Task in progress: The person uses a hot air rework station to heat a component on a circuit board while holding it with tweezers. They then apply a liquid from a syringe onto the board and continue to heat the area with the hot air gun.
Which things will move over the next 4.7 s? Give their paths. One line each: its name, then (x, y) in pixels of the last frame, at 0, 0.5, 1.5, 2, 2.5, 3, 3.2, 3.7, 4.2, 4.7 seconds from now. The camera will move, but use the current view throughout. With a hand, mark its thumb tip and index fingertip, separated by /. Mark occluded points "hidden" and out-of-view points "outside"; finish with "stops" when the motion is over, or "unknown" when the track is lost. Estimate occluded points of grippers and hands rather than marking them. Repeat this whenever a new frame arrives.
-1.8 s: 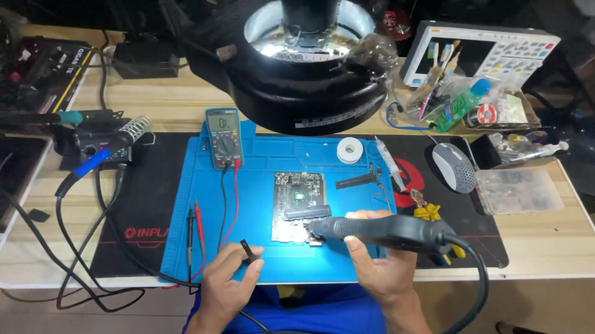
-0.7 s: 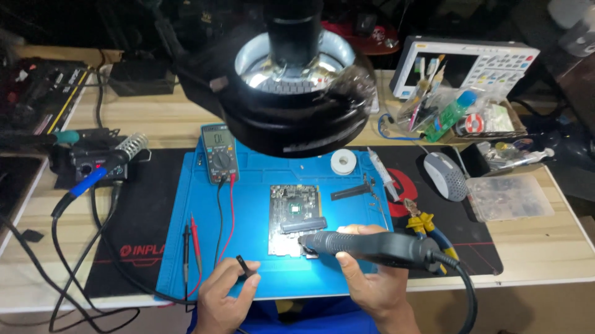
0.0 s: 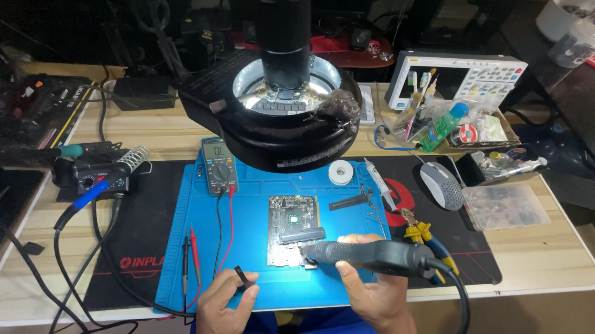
black hot air gun: (374, 255) (371, 256) (366, 250) stops
black tweezers: (242, 276) (242, 277) (255, 279) (257, 236) (267, 239) (269, 240) (271, 241) (270, 239) (271, 240) (275, 242)
left hand: (254, 285)/(257, 277) (254, 285)/(256, 277) (268, 287)/(268, 272) (268, 248)/(267, 243) (278, 245)/(273, 242) (281, 247)/(274, 248) (282, 247)/(276, 247) (280, 245)/(273, 246) (282, 246)/(276, 243) (285, 248)/(281, 245)
right hand: (342, 265)/(359, 240) (339, 266)/(355, 241) (332, 259)/(349, 235) (327, 258)/(344, 236) stops

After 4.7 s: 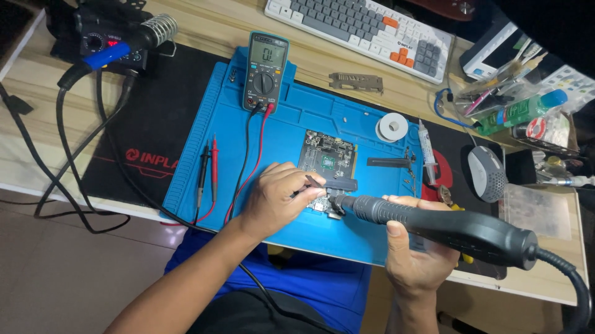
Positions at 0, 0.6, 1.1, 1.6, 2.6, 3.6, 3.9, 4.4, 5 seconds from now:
black hot air gun: (435, 225) (437, 225) (435, 226) (434, 226) (434, 225) (433, 227) (436, 228) (442, 229) (445, 233)
left hand: (323, 192)/(320, 187) (323, 192)/(320, 185) (321, 191)/(318, 187) (321, 190)/(310, 191) (321, 191)/(299, 198) (324, 191)/(299, 199) (324, 191)/(302, 198) (324, 191)/(302, 199) (324, 193)/(313, 194)
right hand: (392, 220)/(412, 203) (391, 220)/(419, 204) (389, 221)/(413, 205) (391, 221)/(409, 204) (398, 221)/(406, 204) (398, 223)/(405, 206) (399, 224)/(408, 206) (404, 224)/(409, 207) (403, 228)/(425, 212)

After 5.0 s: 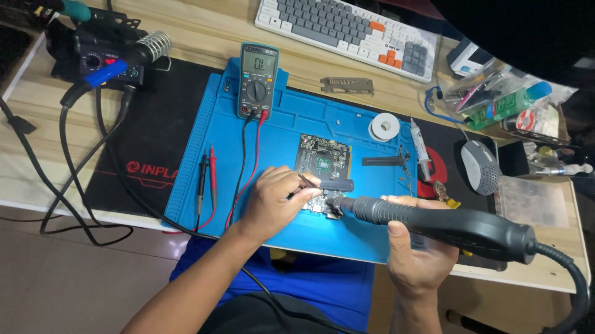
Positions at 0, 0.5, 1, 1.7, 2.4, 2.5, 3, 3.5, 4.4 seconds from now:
black hot air gun: (434, 223) (433, 223) (433, 223) (432, 221) (430, 220) (431, 219) (422, 220) (410, 215) (401, 215)
right hand: (394, 220)/(414, 204) (393, 221)/(414, 203) (393, 219)/(407, 202) (393, 218)/(408, 201) (391, 218)/(411, 200) (391, 218)/(410, 201) (395, 211)/(394, 201) (386, 213)/(399, 200) (381, 213)/(385, 203)

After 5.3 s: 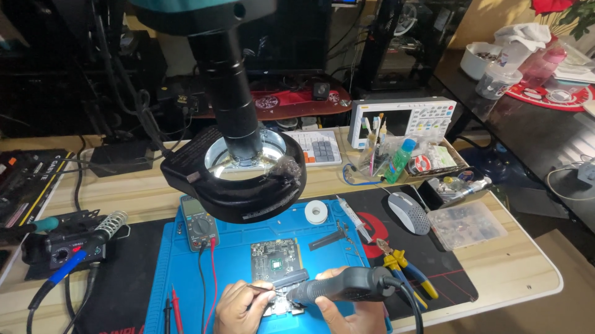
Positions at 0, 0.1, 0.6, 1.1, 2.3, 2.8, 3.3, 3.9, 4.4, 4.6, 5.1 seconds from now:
black hot air gun: (339, 287) (339, 287) (340, 287) (340, 287) (340, 288) (341, 289) (340, 288) (341, 289) (346, 289) (354, 292) (352, 293)

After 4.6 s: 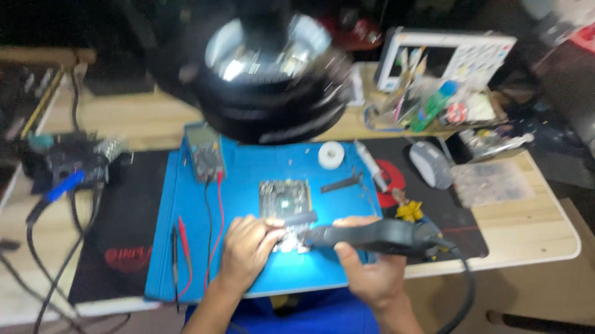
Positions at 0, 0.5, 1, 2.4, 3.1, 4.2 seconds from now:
black hot air gun: (370, 237) (369, 237) (364, 237) (368, 238) (405, 258) (347, 248)
black tweezers: (273, 227) (273, 227) (272, 226) (272, 226) (259, 225) (191, 211)
left hand: (284, 231)/(279, 230) (285, 231)/(275, 236) (285, 230)/(276, 234) (284, 229)/(277, 236) (274, 228)/(270, 236) (209, 212)/(210, 216)
right hand: (340, 243)/(344, 226) (336, 243)/(344, 226) (334, 243)/(343, 226) (335, 242)/(345, 225) (372, 252)/(393, 230) (332, 270)/(343, 263)

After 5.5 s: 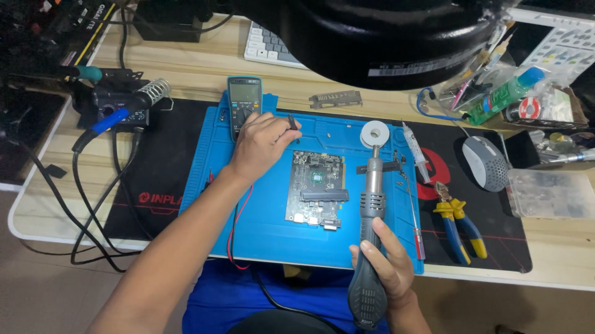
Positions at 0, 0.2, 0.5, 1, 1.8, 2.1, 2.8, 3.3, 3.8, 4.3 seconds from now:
black tweezers: (293, 124) (293, 124) (293, 123) (293, 124) (293, 124) (292, 125) (295, 126) (300, 130) (296, 132) (274, 143)
left hand: (299, 133)/(293, 137) (299, 132)/(293, 136) (300, 133)/(293, 137) (299, 133)/(293, 138) (299, 134)/(293, 137) (298, 134)/(294, 135) (298, 136)/(294, 139) (300, 140)/(298, 140) (297, 138)/(294, 142) (282, 150)/(284, 148)

